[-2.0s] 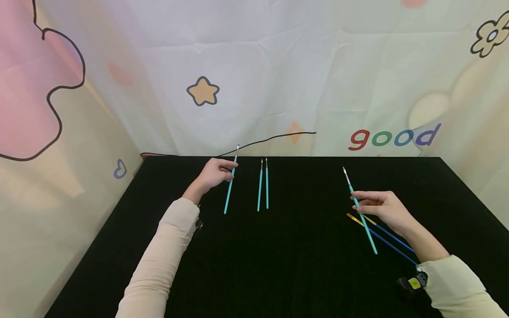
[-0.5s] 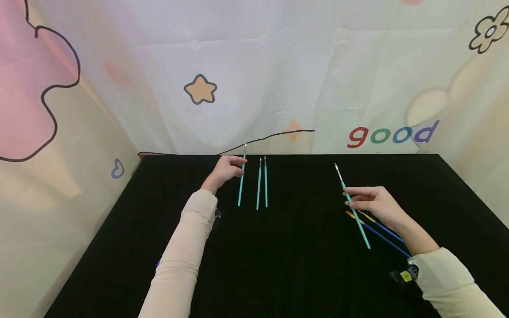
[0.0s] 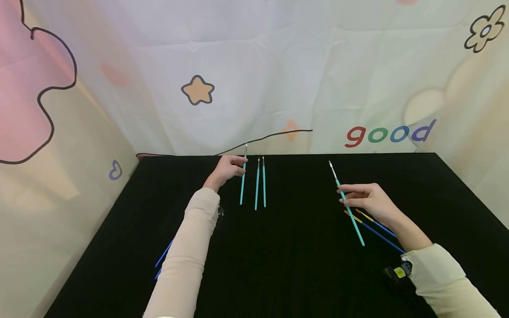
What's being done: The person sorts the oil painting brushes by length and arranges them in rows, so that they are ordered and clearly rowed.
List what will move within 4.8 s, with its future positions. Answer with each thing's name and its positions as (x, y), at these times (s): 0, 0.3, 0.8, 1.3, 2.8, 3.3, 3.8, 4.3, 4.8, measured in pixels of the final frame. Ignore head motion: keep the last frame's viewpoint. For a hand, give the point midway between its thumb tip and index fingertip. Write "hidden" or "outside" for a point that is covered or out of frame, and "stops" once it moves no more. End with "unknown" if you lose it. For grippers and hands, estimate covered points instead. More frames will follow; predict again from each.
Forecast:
teal paintbrush: (243, 174) (245, 173) (247, 178) (249, 178) (250, 183) stops
teal paintbrush: (347, 203) (345, 201) (341, 192) (334, 187) (299, 179) (290, 176) (283, 177) (278, 179) (274, 181)
left hand: (249, 165) (251, 164) (252, 169) (255, 170) (255, 174) stops
right hand: (337, 191) (335, 189) (331, 182) (327, 176) (295, 169) (288, 167) (281, 168) (276, 170) (273, 173)

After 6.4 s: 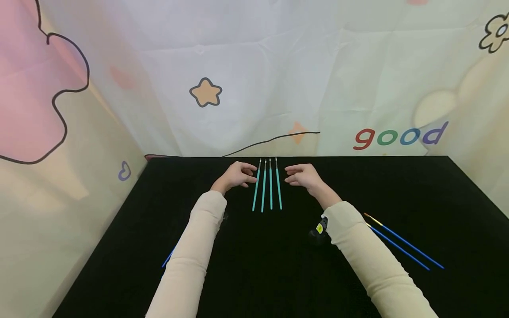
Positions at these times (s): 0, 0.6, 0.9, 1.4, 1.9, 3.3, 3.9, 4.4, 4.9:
left hand: (259, 174) (256, 175) (255, 178) (254, 184) (247, 191) (217, 214) (201, 224) (198, 227) (197, 228)
right hand: (287, 173) (297, 176) (303, 178) (310, 181) (324, 188) (362, 208) (378, 219) (385, 224) (390, 228)

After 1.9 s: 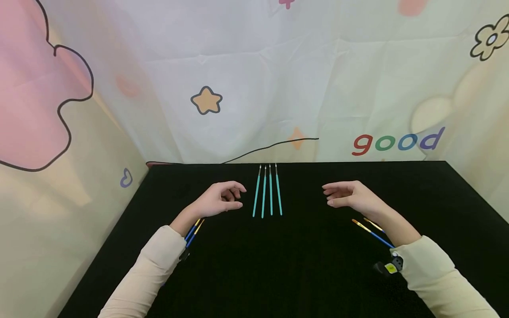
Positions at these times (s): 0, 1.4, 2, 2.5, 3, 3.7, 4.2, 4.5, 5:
blue paintbrush with gold ferrule: (189, 235) (189, 235) (189, 235) (189, 235) (189, 235) (181, 242) stops
blue paintbrush with gold ferrule: (375, 226) (375, 226) (375, 226) (375, 226) (375, 226) (407, 246) stops
left hand: (247, 196) (218, 219) (202, 229) (199, 232) (197, 233) (194, 236) stops
right hand: (323, 193) (362, 211) (377, 222) (384, 228) (390, 232) (390, 237) stops

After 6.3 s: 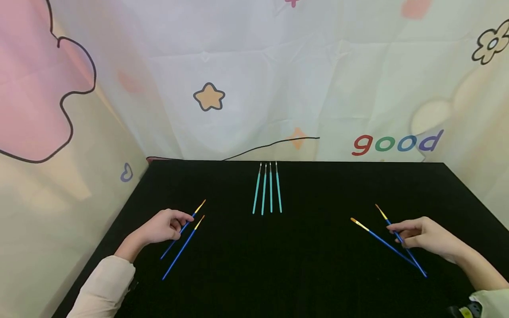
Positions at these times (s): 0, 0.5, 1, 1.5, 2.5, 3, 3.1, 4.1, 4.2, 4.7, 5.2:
blue paintbrush with gold ferrule: (183, 229) (188, 227) (194, 224) (201, 226) (219, 231) (225, 235) (226, 236) (240, 248) (241, 250) (244, 253) (245, 256)
blue paintbrush with gold ferrule: (401, 240) (388, 241) (380, 237) (372, 237) (360, 236) (359, 235) (357, 235) (349, 235) (347, 235) (343, 236) (332, 236)
left hand: (194, 224) (199, 221) (204, 219) (210, 220) (227, 224) (233, 228) (234, 228) (246, 240) (247, 241) (250, 243) (251, 245)
right hand: (388, 231) (377, 230) (370, 228) (362, 226) (351, 226) (350, 226) (349, 225) (340, 225) (340, 226) (335, 226) (325, 227)

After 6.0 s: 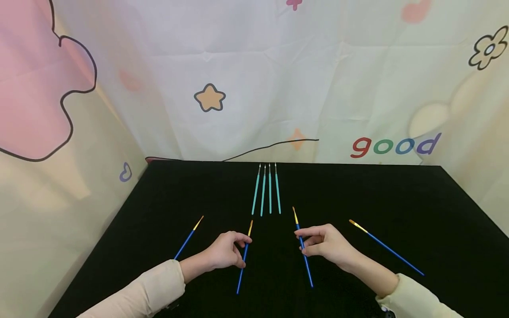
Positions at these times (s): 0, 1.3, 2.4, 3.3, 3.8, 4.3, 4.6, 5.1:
blue paintbrush with gold ferrule: (303, 246) (281, 253) (264, 251) stops
left hand: (252, 247) (253, 247) (253, 246) (253, 246) (252, 245) (247, 238) (245, 235) (240, 230)
right hand: (299, 236) (278, 241) (263, 241) (261, 244) (268, 236) (279, 231) (286, 228) (297, 225)

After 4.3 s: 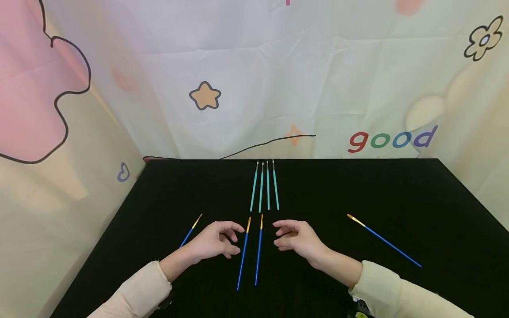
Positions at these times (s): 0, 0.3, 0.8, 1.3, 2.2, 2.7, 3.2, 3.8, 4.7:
left hand: (245, 235) (243, 232) (237, 227) (232, 225) (220, 225) (211, 228) (203, 231) (197, 229) (197, 229)
right hand: (277, 228) (284, 225) (294, 221) (304, 218) (325, 217) (336, 217) (349, 221) (368, 226) (372, 234)

